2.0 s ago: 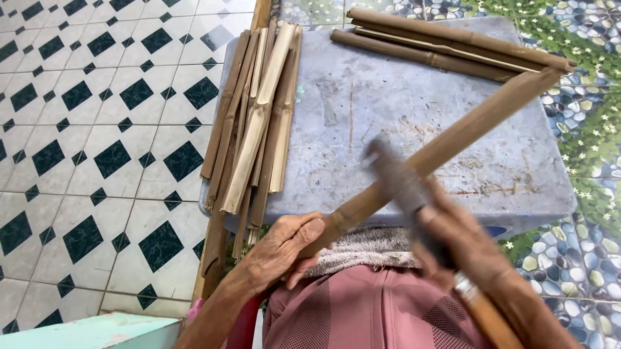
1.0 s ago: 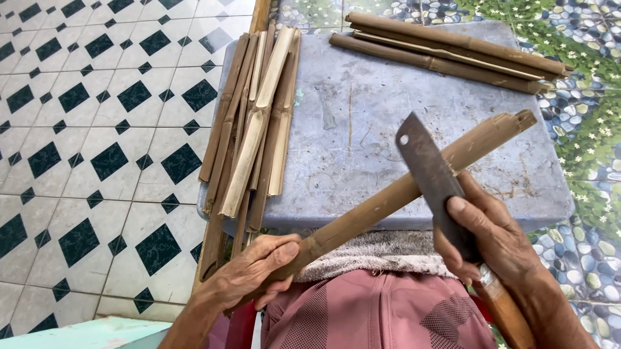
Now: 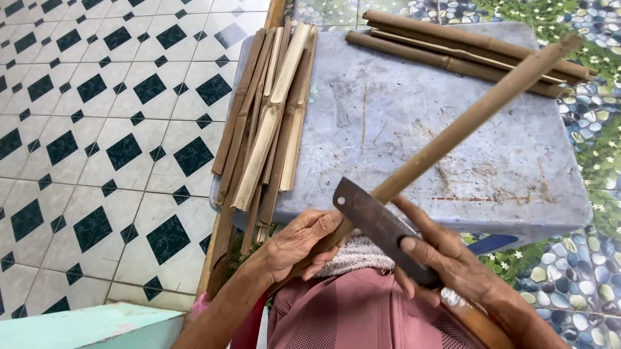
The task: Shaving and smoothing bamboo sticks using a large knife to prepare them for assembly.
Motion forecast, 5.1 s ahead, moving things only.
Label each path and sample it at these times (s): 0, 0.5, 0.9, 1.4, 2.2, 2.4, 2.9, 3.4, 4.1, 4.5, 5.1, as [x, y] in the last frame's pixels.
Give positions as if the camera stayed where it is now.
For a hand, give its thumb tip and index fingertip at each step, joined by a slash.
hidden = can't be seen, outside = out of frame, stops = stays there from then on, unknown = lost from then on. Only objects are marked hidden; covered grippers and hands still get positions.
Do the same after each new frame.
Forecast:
large knife with wooden handle: [427, 276] [433, 278] [491, 239] [463, 241] [456, 249] [446, 264] [475, 255] [458, 267] [475, 256] [458, 270] [465, 277]
split bamboo stick: [422, 163] [422, 172] [394, 177] [382, 195] [391, 190] [388, 192] [390, 193] [386, 193] [383, 201] [379, 201] [392, 198]
left hand: [339, 216]/[339, 248] [336, 222]/[344, 246] [335, 229]/[342, 233] [331, 236]/[347, 216] [329, 232]/[344, 209] [325, 238]/[339, 206] [309, 230]/[338, 205] [306, 227]/[340, 205] [311, 240]/[340, 207] [343, 240]/[345, 206] [333, 263]/[331, 220]
right hand: [407, 243]/[393, 193] [414, 241]/[403, 204] [476, 197]/[456, 170] [441, 191]/[445, 222] [435, 197]/[423, 203] [417, 223]/[404, 231] [453, 200]/[439, 208] [433, 223]/[426, 226] [449, 208]/[435, 180] [431, 225]/[421, 182] [443, 232]/[425, 186]

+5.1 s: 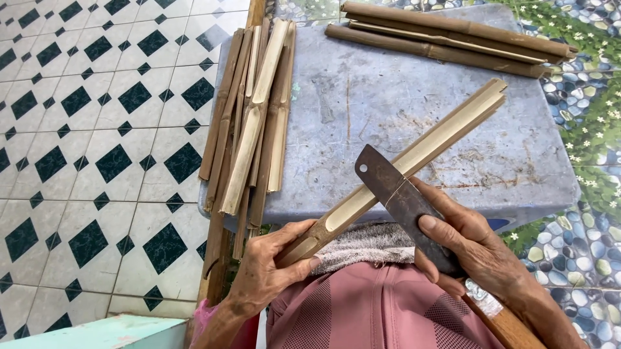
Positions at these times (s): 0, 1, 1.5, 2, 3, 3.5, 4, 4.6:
large knife with wooden handle: [448, 265] [479, 241] [447, 272] [487, 236] [542, 219] [598, 198] [551, 226] [495, 261]
split bamboo stick: [374, 191] [368, 197] [376, 187] [364, 200] [416, 181] [513, 50] [385, 201] [395, 202]
left hand: [319, 261]/[315, 218] [317, 259]/[312, 218] [326, 239]/[322, 202] [316, 251]/[313, 214] [293, 258]/[294, 229] [291, 178]/[288, 156] [322, 177]/[382, 175] [359, 227]/[373, 206]
right hand: [423, 222]/[406, 176] [454, 191]/[435, 169] [419, 226]/[406, 186] [466, 190]/[454, 154] [543, 164]/[542, 136] [554, 11]/outside [359, 272]/[328, 220] [484, 215]/[468, 189]

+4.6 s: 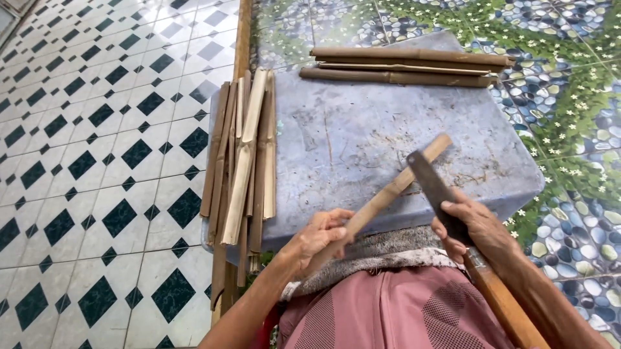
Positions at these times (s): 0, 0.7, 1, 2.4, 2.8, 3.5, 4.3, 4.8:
large knife with wooden handle: [464, 244] [427, 254] [431, 258] [482, 234] [437, 246] [436, 233] [388, 236] [397, 241]
split bamboo stick: [374, 208] [372, 193] [376, 189] [334, 189] [361, 197] [325, 187] [366, 179] [373, 178]
left hand: [345, 235]/[356, 215] [347, 236]/[332, 209] [347, 241]/[335, 210] [312, 258]/[301, 228] [327, 261]/[326, 232] [300, 243]/[317, 233] [320, 241]/[319, 251] [321, 242]/[317, 256]
right hand: [445, 205]/[431, 186] [398, 216]/[384, 180] [399, 223]/[389, 182] [455, 189]/[440, 150] [402, 218]/[387, 177] [418, 196]/[407, 183] [379, 236]/[374, 202] [387, 223]/[385, 187]

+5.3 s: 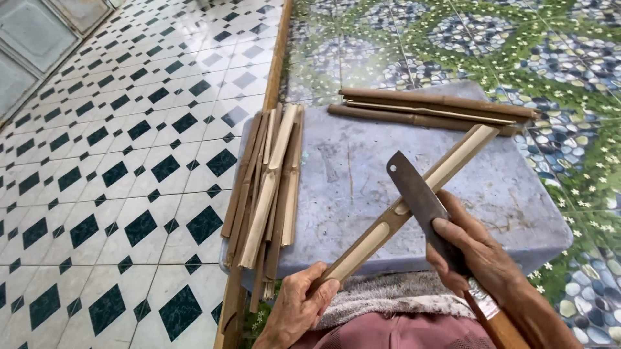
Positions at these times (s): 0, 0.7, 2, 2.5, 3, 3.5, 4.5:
large knife with wooden handle: [458, 267] [455, 278] [467, 283] [473, 267] [484, 265] [439, 293] [475, 246]
split bamboo stick: [398, 213] [377, 235] [353, 257] [352, 260] [337, 249] [353, 247] [388, 235]
left hand: [337, 281]/[336, 291] [332, 285]/[334, 290] [321, 290]/[322, 296] [322, 291]/[320, 301] [315, 286]/[319, 286] [328, 283]/[331, 285] [322, 308]/[338, 296]
right hand: [433, 229]/[427, 196] [434, 236]/[416, 212] [438, 234]/[422, 203] [442, 222]/[428, 181] [462, 218]/[446, 201] [417, 251]/[405, 211] [453, 203]/[441, 183]

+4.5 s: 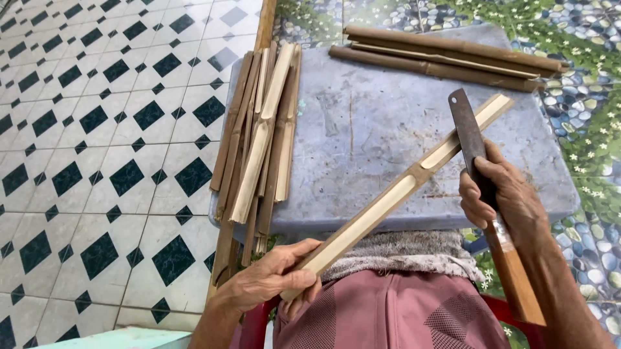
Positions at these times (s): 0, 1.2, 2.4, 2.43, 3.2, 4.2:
large knife with wooden handle: [492, 208] [461, 231] [439, 277] [445, 269] [588, 222] [476, 254]
split bamboo stick: [398, 194] [402, 173] [419, 153] [423, 152] [458, 192] [302, 148]
left hand: [322, 269]/[338, 256] [322, 240]/[335, 224] [348, 227]/[359, 209] [349, 228]/[362, 209] [363, 250]/[374, 225] [368, 159]/[376, 146]
right hand: [474, 161]/[461, 137] [440, 189]/[429, 161] [412, 228]/[404, 182] [421, 221]/[416, 178] [586, 168]/[566, 138] [456, 210]/[425, 168]

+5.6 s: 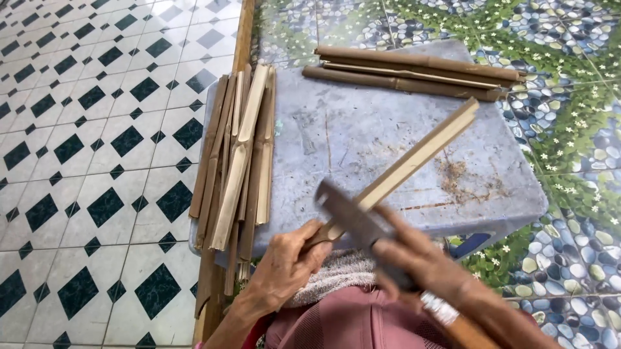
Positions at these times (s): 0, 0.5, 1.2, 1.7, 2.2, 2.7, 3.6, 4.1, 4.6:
large knife with wooden handle: [412, 286] [427, 280] [448, 301] [516, 248] [399, 265] [507, 236] [470, 238] [421, 286] [457, 264]
split bamboo stick: [367, 201] [365, 217] [344, 212] [341, 215] [355, 202] [352, 210] [343, 231] [347, 217] [332, 206]
left hand: [327, 245]/[329, 240] [329, 260]/[326, 270] [322, 252]/[328, 256] [305, 254]/[318, 258] [328, 242]/[329, 234] unknown
right hand: [384, 241]/[382, 202] [406, 234]/[405, 193] [417, 260]/[402, 219] [500, 206]/[496, 168] [398, 252]/[376, 211] [502, 190]/[497, 153] [457, 192]/[451, 153] [392, 245]/[379, 200] [431, 212]/[413, 177]

